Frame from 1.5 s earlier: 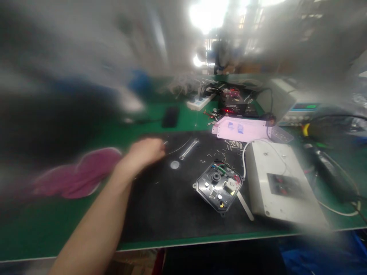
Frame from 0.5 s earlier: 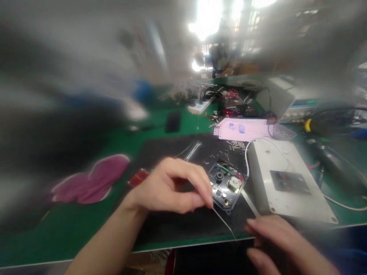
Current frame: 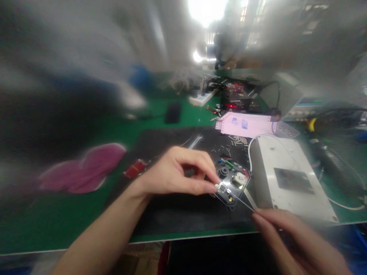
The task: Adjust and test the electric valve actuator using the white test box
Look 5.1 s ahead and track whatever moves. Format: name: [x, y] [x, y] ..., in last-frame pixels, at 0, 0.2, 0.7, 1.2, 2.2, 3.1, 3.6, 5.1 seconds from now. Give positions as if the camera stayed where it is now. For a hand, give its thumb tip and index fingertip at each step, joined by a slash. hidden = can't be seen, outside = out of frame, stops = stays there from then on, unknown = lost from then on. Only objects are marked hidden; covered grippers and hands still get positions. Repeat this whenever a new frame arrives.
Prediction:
thin metal hex key: [236, 199] [244, 192] [243, 193] [243, 191] [243, 186] [246, 185] [245, 185] hidden
left hand: [211, 197]/[219, 184] [212, 184]/[217, 158] [214, 214]/[230, 149] [215, 211]/[229, 150] [215, 208]/[231, 153] stops

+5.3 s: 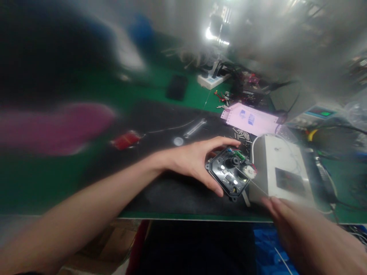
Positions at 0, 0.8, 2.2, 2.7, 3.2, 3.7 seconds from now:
electric valve actuator with metal valve: [232, 173] [231, 173] [230, 173] [224, 168] [238, 171] [235, 173]
thin metal hex key: [254, 184] [254, 182] [251, 180] [316, 177] hidden hidden
left hand: [216, 196]/[242, 145] [218, 198]/[242, 145] [218, 197]/[240, 144] [214, 183]/[231, 141] [235, 198]/[237, 146] [223, 186]/[238, 145]
right hand: [270, 224]/[271, 210] [297, 228]/[278, 201] [270, 199]/[264, 192] [325, 191]/[322, 190] [300, 188]/[298, 189] [295, 150]/[289, 153]

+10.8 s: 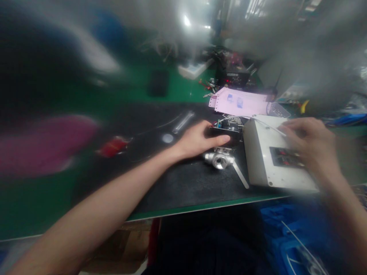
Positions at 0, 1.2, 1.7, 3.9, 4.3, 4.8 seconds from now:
electric valve actuator with metal valve: [225, 141] [225, 140] [226, 140] [223, 160] stops
left hand: [228, 139]/[218, 131] [228, 139]/[218, 130] [228, 139]/[217, 130] [230, 190]/[199, 143] [226, 185]/[202, 145] [227, 184]/[203, 145]
right hand: [284, 130]/[286, 130] [284, 130]/[286, 129] [284, 130]/[287, 129] [295, 190]/[298, 190] [254, 195]/[256, 196] [249, 193]/[252, 194]

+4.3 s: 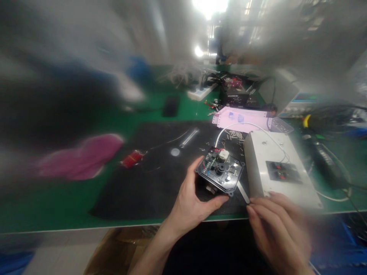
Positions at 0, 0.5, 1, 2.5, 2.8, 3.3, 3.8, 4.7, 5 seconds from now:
left hand: [224, 196]/[203, 158] [225, 196]/[204, 158] [225, 197]/[204, 158] [223, 197]/[202, 157] [222, 198]/[202, 157] [224, 200]/[202, 157] [225, 203]/[202, 157] [220, 191]/[209, 155] [214, 188]/[215, 147]
right hand: [251, 208]/[251, 209] [248, 207]/[248, 207] [247, 207]/[248, 207] [223, 176]/[231, 164] [223, 174]/[228, 162] [222, 171]/[231, 162] [221, 173]/[232, 162] [227, 170]/[234, 158] [226, 171]/[234, 157]

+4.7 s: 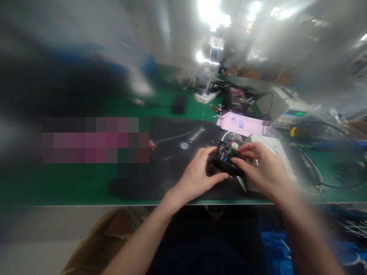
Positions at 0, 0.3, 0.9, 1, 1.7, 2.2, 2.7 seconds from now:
electric valve actuator with metal valve: [228, 159] [228, 158] [236, 156] [238, 155] [241, 158] [241, 157] [238, 157]
left hand: [227, 176]/[219, 148] [225, 172]/[225, 141] [246, 175]/[232, 140] [245, 177]/[236, 138] [229, 171]/[229, 155] [228, 168]/[229, 155] [225, 165]/[228, 154]
right hand: [234, 160]/[240, 152] [234, 160]/[240, 151] [250, 161]/[253, 151] [253, 163]/[255, 153] [259, 166]/[257, 157] [260, 165]/[256, 154] [257, 164]/[259, 153]

